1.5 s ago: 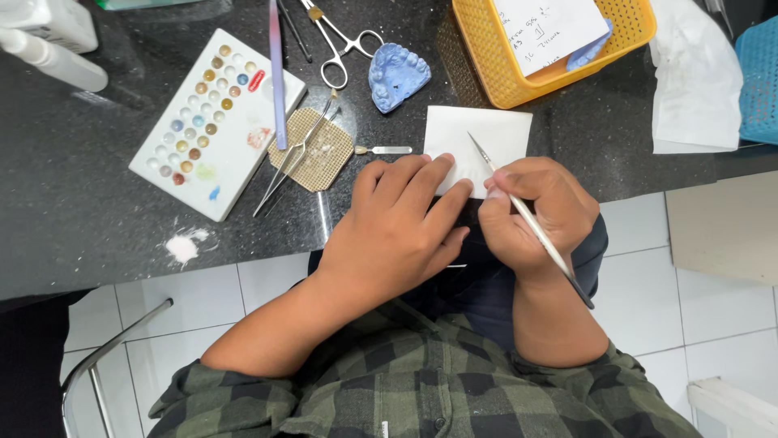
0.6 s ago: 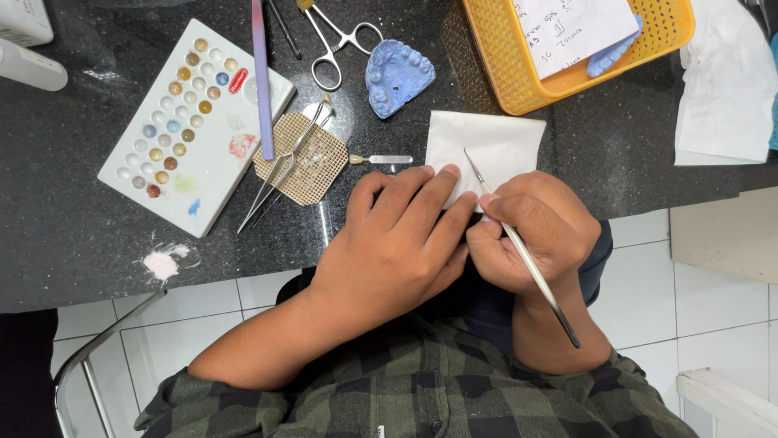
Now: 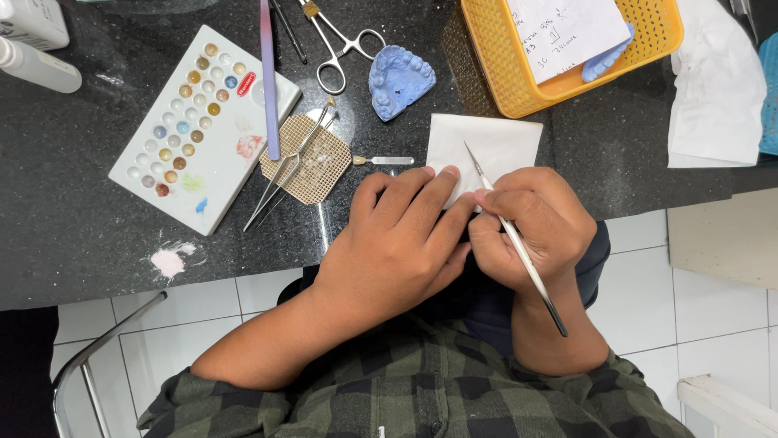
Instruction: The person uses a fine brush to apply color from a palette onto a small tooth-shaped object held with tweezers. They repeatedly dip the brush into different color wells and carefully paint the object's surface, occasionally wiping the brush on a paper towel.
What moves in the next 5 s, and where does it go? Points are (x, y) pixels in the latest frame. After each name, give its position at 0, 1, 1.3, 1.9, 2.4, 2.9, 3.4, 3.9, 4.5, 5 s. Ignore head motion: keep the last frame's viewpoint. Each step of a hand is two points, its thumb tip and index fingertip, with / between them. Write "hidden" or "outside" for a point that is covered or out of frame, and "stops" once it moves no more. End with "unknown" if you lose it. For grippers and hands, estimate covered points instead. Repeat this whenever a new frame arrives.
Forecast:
fine white-handled paintbrush: (515, 240) (237, 124) (216, 136) (211, 143) (211, 147) (227, 144) (632, 239) (578, 231) (597, 239) (582, 238)
left hand: (463, 242)/(466, 192) (451, 224)/(464, 181) (445, 236)/(460, 191) (444, 239)/(455, 193) (449, 239)/(463, 191) (446, 236)/(464, 194) (463, 266)/(484, 207) (471, 260)/(498, 208) stops
right hand: (490, 205)/(489, 196) (183, 139)/(192, 117) (176, 157)/(174, 134) (169, 162)/(167, 140) (177, 165)/(167, 143) (200, 161)/(176, 140) (596, 208)/(605, 204) (539, 204)/(550, 198) (553, 215)/(556, 216) (545, 216)/(548, 210)

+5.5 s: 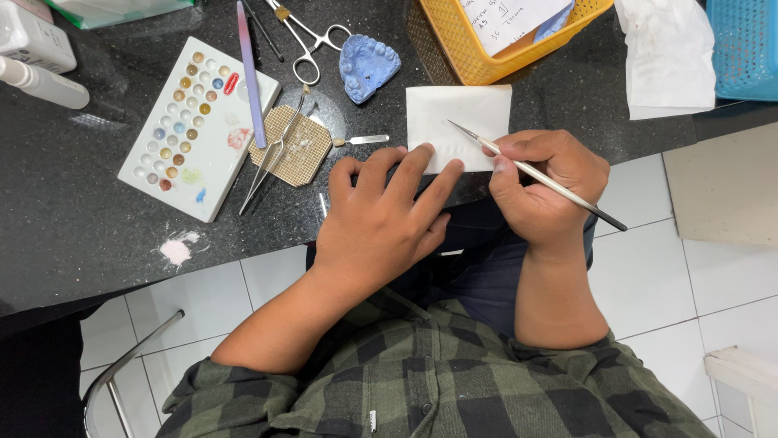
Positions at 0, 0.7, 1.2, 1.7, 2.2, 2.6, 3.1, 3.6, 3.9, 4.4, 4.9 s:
fine white-handled paintbrush: (537, 175) (569, 167) (572, 183) (345, 157) (350, 146) (378, 154) (518, 195) (278, 44) outside outside hidden
white color palette with wells: (198, 129) (198, 129) (198, 129) (201, 122) (218, 121) (244, 124) (231, 123) stops
purple-pink mixing spatula: (250, 74) (250, 74) (250, 74) (250, 74) (250, 74) (250, 74) (250, 74) (250, 74) (250, 74) (277, 77) (204, 19)
metal tweezers: (272, 153) (272, 153) (272, 153) (272, 153) (302, 139) (319, 159) stops
beige honeycomb firing tray: (291, 145) (291, 145) (291, 145) (291, 145) (312, 134) (335, 144) stops
left hand: (440, 216)/(454, 162) (440, 217)/(455, 159) (228, 240)/(38, 143) (219, 215)/(94, 97) (226, 217)/(124, 98) (245, 222)/(160, 101) (383, 288)/(369, 253) (248, 145)/(288, 128) outside outside outside
right hand: (500, 151)/(510, 152) (536, 148)/(551, 141) (554, 157)/(536, 147) (302, 209)/(314, 137) (317, 189)/(325, 134) (341, 208)/(352, 142) (457, 224)/(486, 172) (394, 192)/(384, 119) (345, 94)/(331, 79) (276, 76)/(307, 63) (231, 28)/(240, 20)

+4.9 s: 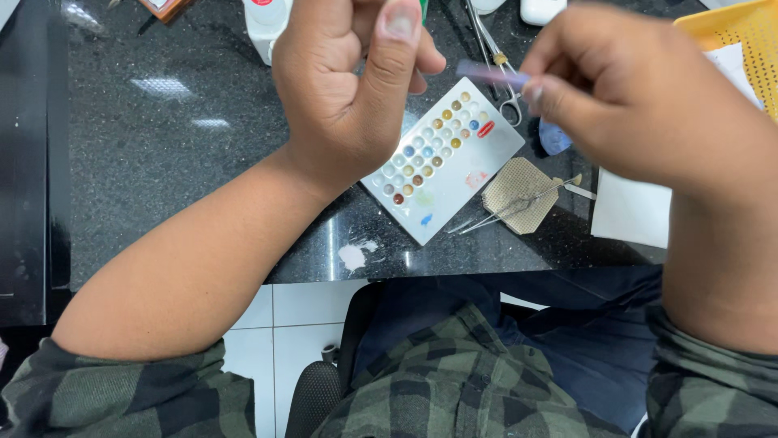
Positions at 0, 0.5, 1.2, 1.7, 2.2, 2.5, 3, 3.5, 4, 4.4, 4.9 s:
fine white-handled paintbrush: hidden hidden (424, 7) (427, 10) (438, 7) (443, 5) (494, 22) (590, 233) outside outside (715, 111)
purple-pink mixing spatula: (517, 79) (494, 136) (493, 124) (490, 134) (514, 129) (502, 98) (483, 87) stops
metal tweezers: (504, 211) (504, 211) (504, 211) (504, 211) (504, 211) (504, 211) (504, 211) (504, 211) (538, 199) (542, 161) (442, 24)
small ivory tooth crown: hidden hidden hidden hidden hidden hidden hidden hidden (586, 185) (572, 151) outside
left hand: (404, 21)/(412, 17) (419, 20)/(432, 20) (431, 30)/(437, 22) (434, 33)/(440, 23) (439, 34)/(444, 26) (444, 31)/(448, 34) (477, 69)/(476, 57) (552, 283)/(552, 258) (560, 243)/(547, 218) (555, 191)/(542, 176) (462, 44)/(459, 40)
right hand: (528, 90)/(535, 84) (495, 141)/(495, 132) (496, 132)/(498, 122) (501, 143)/(485, 135) (526, 141)/(515, 131) (507, 102)/(510, 93) (572, 112)/(578, 84) (572, 315)/(585, 311) (777, 331)/outside outside (662, 103)/(660, 82)

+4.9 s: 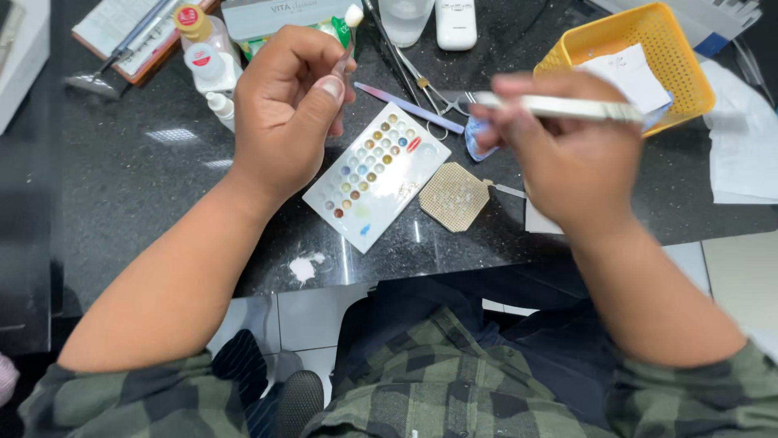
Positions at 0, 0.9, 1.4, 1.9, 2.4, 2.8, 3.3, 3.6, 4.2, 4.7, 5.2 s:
fine white-handled paintbrush: (553, 107) (499, 76) (495, 76) (494, 73) (494, 69) (555, 36) (565, 101) (552, 135) (545, 162) (549, 170) (546, 172)
metal tweezers: (344, 61) (367, 91) (373, 94) (376, 96) (376, 96) (385, 138) (413, 189) (421, 207) (424, 219) (423, 221) (419, 224)
small ivory tooth crown: (354, 15) (358, 33) (364, 39) (367, 41) (366, 40) (384, 87) (419, 156) (428, 180) (428, 195) (427, 198) (425, 201)
left hand: (340, 77)/(341, 74) (348, 65)/(347, 62) (350, 67)/(351, 70) (351, 70)/(353, 72) (354, 67)/(356, 72) (377, 112)/(391, 100) (403, 167)/(421, 156) (400, 185)/(414, 180) (398, 197)/(408, 188) (400, 198)/(406, 192) (394, 201)/(407, 192)
right hand: (508, 105)/(509, 88) (426, 111)/(434, 104) (423, 110)/(431, 105) (426, 108)/(432, 104) (426, 105)/(432, 99) (505, 56)/(517, 39) (516, 124)/(530, 107) (503, 154)/(516, 132) (486, 183)/(497, 157) (489, 188)/(500, 169) (485, 193)/(495, 170)

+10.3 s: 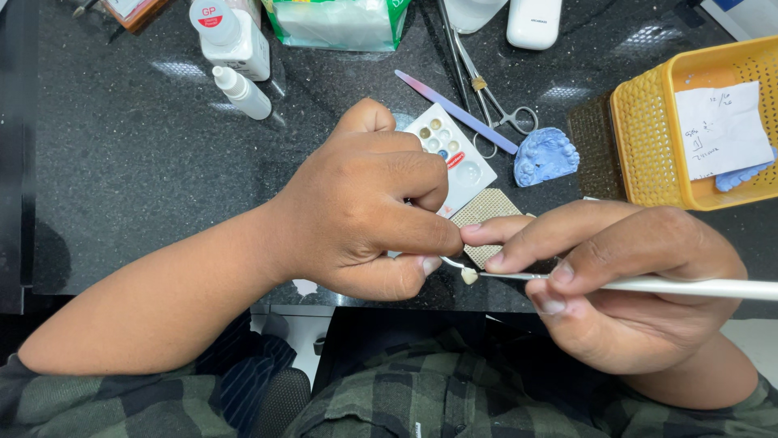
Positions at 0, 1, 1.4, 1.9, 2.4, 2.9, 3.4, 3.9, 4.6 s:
fine white-handled paintbrush: (642, 285) (643, 290) (651, 286) (653, 297) (657, 296) (658, 294) (659, 297) (652, 292) (649, 291)
right hand: (552, 282)/(575, 266) (552, 279)/(569, 271) (567, 281)/(592, 273) (567, 293)/(584, 281) (564, 284)/(590, 281) (563, 286)/(589, 275) (555, 286)/(577, 279) (560, 290)/(579, 278) (560, 291)/(577, 280)

